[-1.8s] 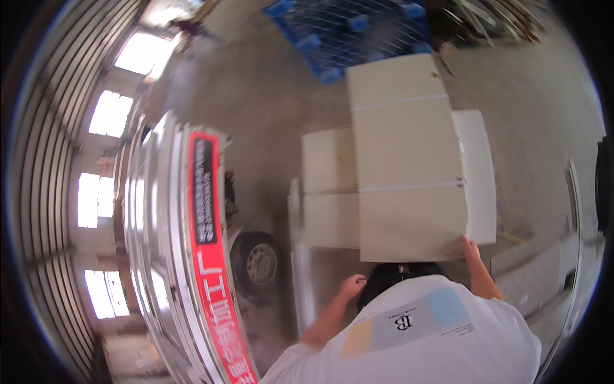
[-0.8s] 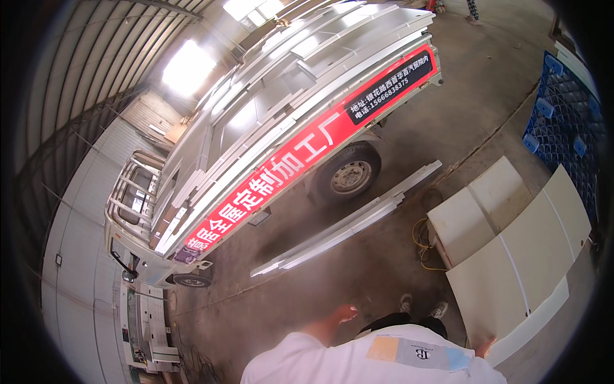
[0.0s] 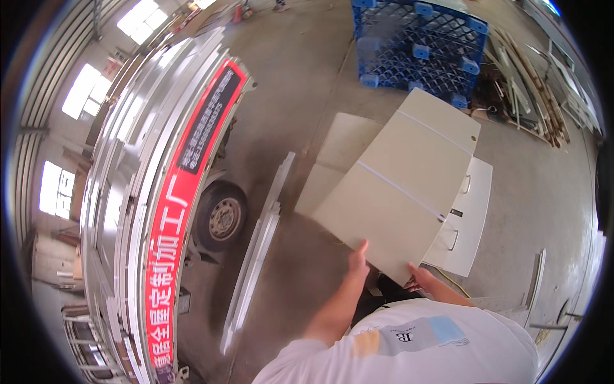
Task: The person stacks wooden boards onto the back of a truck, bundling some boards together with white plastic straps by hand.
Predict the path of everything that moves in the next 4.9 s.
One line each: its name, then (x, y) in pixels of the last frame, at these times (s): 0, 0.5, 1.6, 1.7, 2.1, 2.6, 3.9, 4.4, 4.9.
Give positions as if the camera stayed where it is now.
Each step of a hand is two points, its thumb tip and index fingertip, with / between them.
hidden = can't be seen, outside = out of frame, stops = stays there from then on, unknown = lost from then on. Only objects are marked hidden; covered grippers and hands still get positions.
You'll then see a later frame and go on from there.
strapped bundle of wide beige boards: (403, 178) (363, 212) (183, 226) (161, 214) (117, 142) (123, 103) (132, 97) (128, 98) (121, 108)
left hand: (365, 241)/(365, 242) (302, 284)/(305, 283) (178, 315)/(182, 310) (162, 306)/(165, 301) (108, 235)/(115, 232) (101, 168)/(106, 168) (117, 151)/(118, 162) (120, 147)/(113, 154) (173, 214)/(175, 208)
right hand: (409, 264)/(403, 277) (432, 210)/(422, 222) (288, 174)/(282, 176) (269, 164)/(262, 166) (205, 102)/(199, 104) (169, 54)/(168, 61) (152, 88)/(165, 77) (154, 83)/(167, 72) (171, 154)/(169, 142)

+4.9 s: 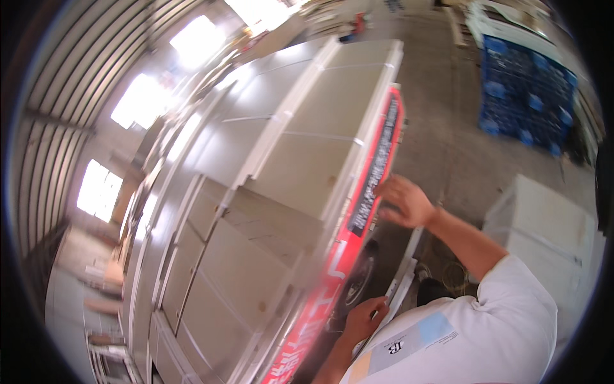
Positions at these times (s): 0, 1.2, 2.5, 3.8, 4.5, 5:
left hand: (389, 310)/(387, 298) (509, 378)/(507, 377) unknown
right hand: (386, 215)/(379, 193) outside unknown

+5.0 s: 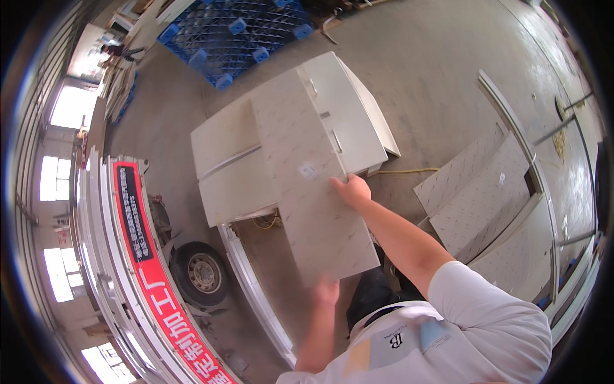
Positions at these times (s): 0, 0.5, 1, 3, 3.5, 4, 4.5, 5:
long narrow board with patterned face: (309, 178) (299, 165) (299, 165) hidden hidden hidden hidden hidden
long narrow board with patterned and beige faces: (485, 192) (485, 192) (485, 197) (294, 169) (299, 166) stops
long narrow board with patterned face: hidden hidden hidden (481, 190) (481, 190) (485, 190) (489, 201) (436, 176)
left hand: (319, 272)/(321, 263) (361, 278)/(361, 280) (398, 271)/(395, 270) (291, 245)/(282, 241) (382, 255)/(383, 252) (428, 227)/(425, 212) (441, 228)/(432, 224) (392, 260)/(382, 256)
right hand: (334, 180)/(346, 185) (436, 247)/(438, 250) (452, 242)/(460, 249) (344, 215)/(354, 215) (431, 253)/(430, 257) (457, 241)/(453, 247) (465, 258)/(453, 261) (452, 239)/(446, 249)

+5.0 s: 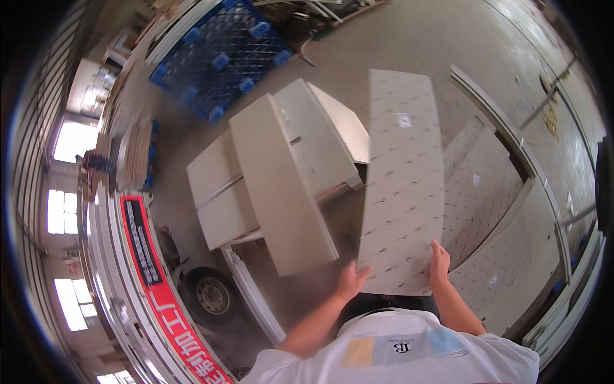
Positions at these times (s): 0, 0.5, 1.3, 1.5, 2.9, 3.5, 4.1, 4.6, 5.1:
long narrow board with patterned face: (403, 182) (278, 195) (275, 191) (275, 191) (275, 191) (275, 191) hidden hidden hidden
long narrow board with patterned and beige faces: (475, 197) (475, 197) (475, 197) (459, 196) (411, 255) (257, 246) (266, 196) (279, 183) (283, 187)
left hand: (371, 266)/(363, 264) (288, 270)/(287, 269) (344, 272)/(341, 264) (371, 290)/(370, 285) (299, 311)/(295, 297) (274, 320)/(274, 308) (308, 286)/(310, 284) (295, 263)/(290, 264) (292, 243)/(298, 243)
right hand: (433, 242)/(429, 252) (325, 227)/(333, 233) (414, 255)/(416, 262) (431, 253)/(433, 262) (413, 196)/(402, 188) (306, 207)/(294, 210) (306, 197)/(313, 190) (329, 235)/(343, 232) (341, 232)/(348, 235)

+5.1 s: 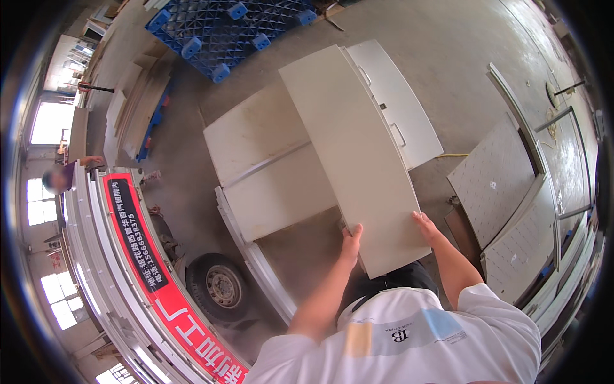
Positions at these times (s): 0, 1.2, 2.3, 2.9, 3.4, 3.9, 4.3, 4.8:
white plastic strap: hidden (269, 161) (296, 149) (321, 104) (312, 104) (307, 120) (321, 122) (361, 139)
left hand: (361, 225)/(358, 224) (327, 141)/(312, 137) (275, 160)/(286, 145) (194, 132)/(192, 119) (213, 140)/(211, 128) (216, 154)/(211, 143) (244, 156)/(234, 140) (351, 236)/(341, 229)
right hand: (415, 213)/(412, 215) (388, 120)/(396, 108) (321, 154)/(312, 142) (442, 107)/(443, 111) (394, 104)/(397, 102) (389, 107)/(392, 105) (401, 121)/(405, 116) (431, 221)/(419, 225)

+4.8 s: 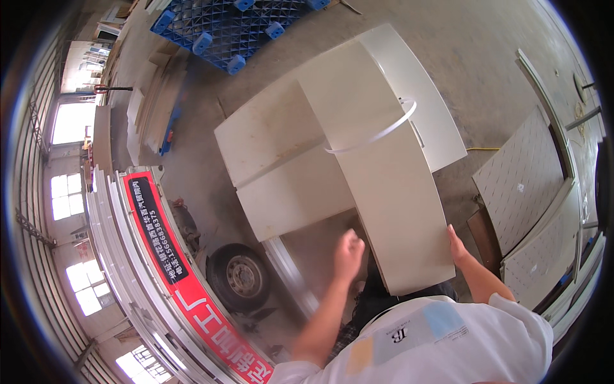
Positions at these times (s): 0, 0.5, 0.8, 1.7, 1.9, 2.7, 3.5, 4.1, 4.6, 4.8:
long narrow board with patterned and beige faces: (379, 168) (383, 169) (382, 170) (386, 174) (384, 172) (353, 94) (341, 89) stops
white plastic strap: (374, 137) (358, 106) (357, 105) (358, 104) (359, 106) (316, 36) stops
white plastic strap: hidden hidden hidden hidden hidden (260, 159) (277, 172) (278, 143) (327, 107) (321, 96)
left hand: (362, 243)/(352, 233) (397, 274)/(389, 269) (399, 269)/(397, 263) (396, 265)/(398, 264) (395, 271)/(396, 268) (369, 194)/(359, 199) (239, 189)/(243, 191) (237, 169)/(240, 155) (188, 171)/(186, 161) (192, 159)/(190, 151)
right hand: (450, 225)/(437, 228) (451, 234)/(441, 241) (455, 231)/(445, 235) (446, 239)/(444, 246) (446, 246)/(447, 251) (423, 171)/(432, 169) (414, 184)/(418, 174) (353, 144)/(348, 136) (457, 102)/(457, 100) (428, 95)/(429, 94)

